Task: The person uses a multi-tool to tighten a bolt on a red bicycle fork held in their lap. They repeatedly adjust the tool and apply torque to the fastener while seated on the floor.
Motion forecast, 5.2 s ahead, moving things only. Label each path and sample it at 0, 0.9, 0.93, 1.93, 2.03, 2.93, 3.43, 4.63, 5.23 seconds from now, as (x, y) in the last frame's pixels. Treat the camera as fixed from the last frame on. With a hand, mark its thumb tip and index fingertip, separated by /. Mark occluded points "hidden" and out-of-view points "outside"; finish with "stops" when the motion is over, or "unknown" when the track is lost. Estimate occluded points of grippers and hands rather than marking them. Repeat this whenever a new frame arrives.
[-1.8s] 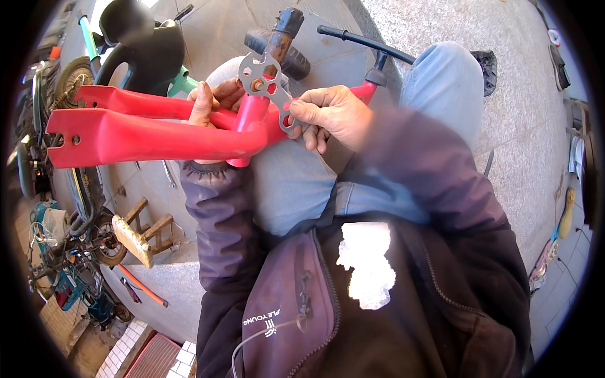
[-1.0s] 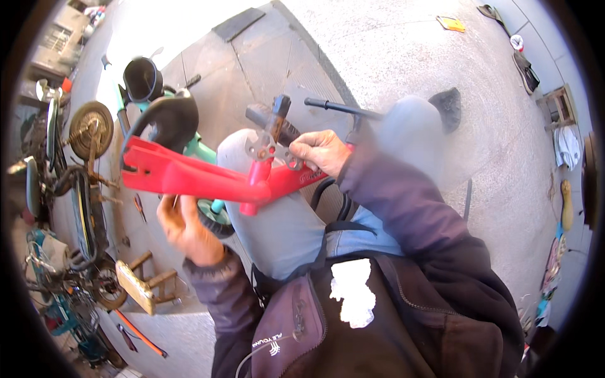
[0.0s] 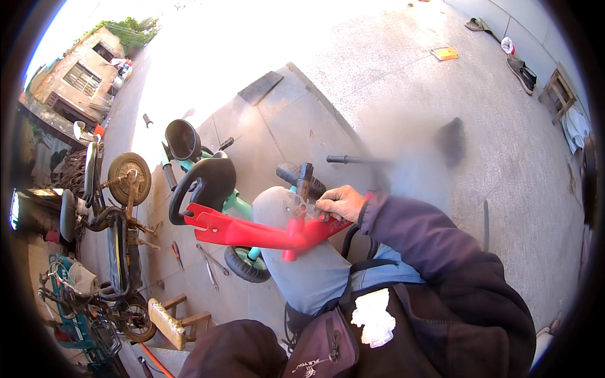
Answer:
flat metal multi-tool wrench: (304, 208) (308, 209) (306, 211) (321, 173) (318, 182) (298, 202) (294, 204) stops
left hand: outside (246, 343)/(259, 341) (248, 320)/(257, 323) (310, 238)/(280, 214) (308, 240)/(280, 215) (302, 242)/(278, 219) (303, 242)/(282, 217) (302, 240)/(283, 219) (301, 240)/(278, 216)
right hand: (318, 203)/(318, 212) (323, 198)/(323, 208) (322, 200)/(322, 209) (335, 183)/(331, 187) (334, 184)/(329, 189) (304, 183)/(306, 185) (292, 184)/(293, 183) (290, 184)/(289, 183) (293, 182)/(295, 184)

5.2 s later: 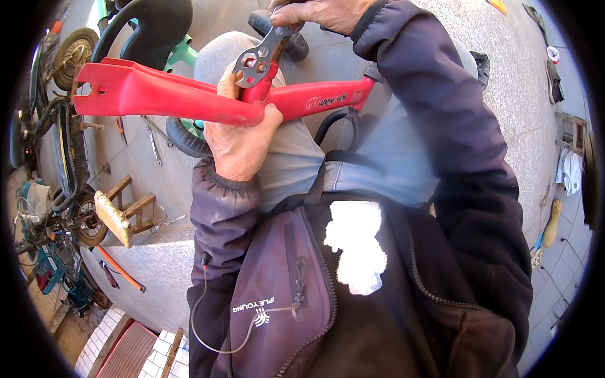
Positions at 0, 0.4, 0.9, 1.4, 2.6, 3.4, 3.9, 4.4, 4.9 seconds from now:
flat metal multi-tool wrench: (266, 50) (271, 53) (297, 24) (289, 53) (291, 57) (285, 56) (286, 58) (281, 58) (282, 53)
red bicycle fork and frame: (238, 112) (237, 111) (241, 104) (246, 105) (255, 100) (242, 110) (244, 109) (242, 111) (241, 98)
left hand: (269, 106)/(240, 67) (269, 107)/(235, 66) (271, 102)/(242, 60) (277, 106)/(251, 67) (284, 105)/(245, 64) (277, 106)/(236, 58) (276, 103)/(242, 65) (275, 100)/(244, 68) (271, 94)/(252, 61)
right hand: (276, 18)/(278, 23) (294, 30)/(292, 36) (331, 27)/(322, 36) (312, 31)/(308, 35) (307, 33)/(307, 29) (304, 40)/(303, 47) (305, 45)/(305, 54) (306, 49)/(306, 61) (318, 36)/(311, 49)

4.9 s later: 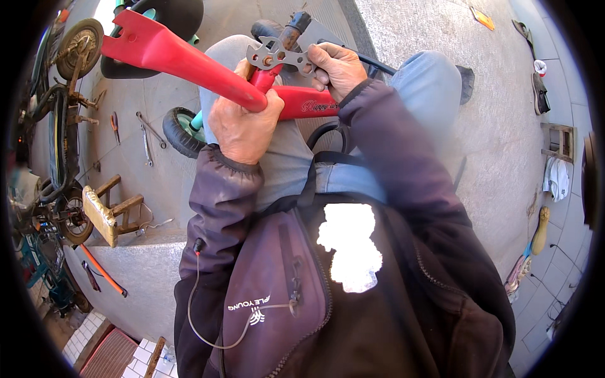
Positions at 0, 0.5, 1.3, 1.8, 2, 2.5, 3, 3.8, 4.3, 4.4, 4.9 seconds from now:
red bicycle fork and frame: (244, 93) (245, 94) (244, 98) (242, 100) (243, 99) (242, 100) (239, 100) (246, 92) (246, 103) (249, 105) (249, 109)
left hand: (271, 91)/(257, 60) (272, 91)/(258, 61) (276, 92)/(248, 61) (276, 90)/(251, 60) (276, 90)/(252, 61) (270, 93)/(252, 67) (268, 93)/(250, 65) (272, 92)/(256, 67) (270, 99)/(257, 70) (274, 100)/(260, 70) (272, 102)/(246, 67)
right hand: (316, 44)/(309, 55) (303, 30)/(302, 38) (297, 26)/(295, 30) (292, 32)/(297, 28) (294, 30)/(299, 32) (296, 31)/(302, 36) (294, 33)/(298, 39) (312, 62)/(306, 74) (318, 55)/(314, 72) (328, 39)/(321, 55) (319, 27)/(316, 42)

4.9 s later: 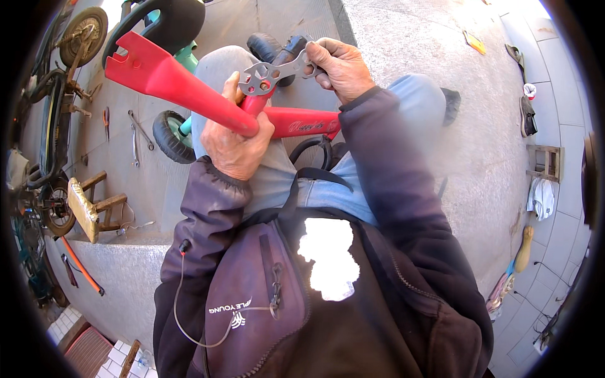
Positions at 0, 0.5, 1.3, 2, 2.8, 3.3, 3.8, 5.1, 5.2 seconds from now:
right hand: (310, 45)/(306, 59) (294, 46)/(296, 48) (282, 38)/(290, 34) (284, 39)/(286, 40) (299, 52)/(303, 35) (303, 56)/(307, 45) (303, 62)/(306, 55) (298, 52)/(308, 37) (299, 54)/(309, 39)

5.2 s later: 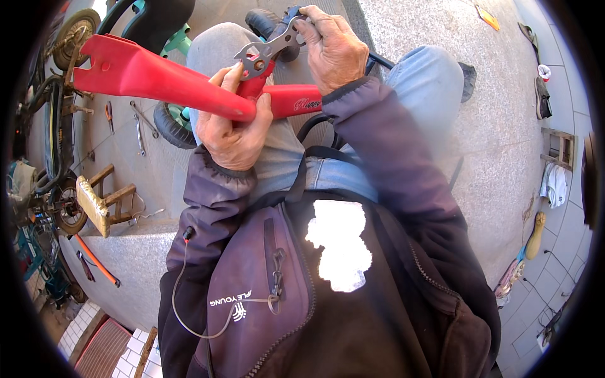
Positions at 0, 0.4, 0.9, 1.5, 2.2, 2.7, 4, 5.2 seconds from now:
right hand: (297, 26)/(307, 10) (299, 32)/(310, 19) (293, 24)/(304, 10) (295, 25)/(304, 10) (289, 38)/(297, 8) (291, 33)/(290, 7) (289, 43)/(293, 10) (283, 56)/(272, 30)

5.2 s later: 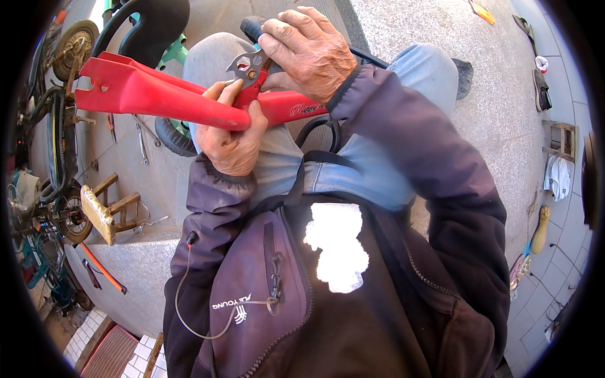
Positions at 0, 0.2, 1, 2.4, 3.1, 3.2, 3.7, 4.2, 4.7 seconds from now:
right hand: (276, 63)/(264, 38) (271, 72)/(262, 38) (274, 75)/(268, 36) (276, 17)/(273, 54) (280, 19)/(276, 50) (274, 16)/(278, 48) (271, 17)/(295, 48) (281, 19)/(285, 41) (283, 17)/(282, 43)

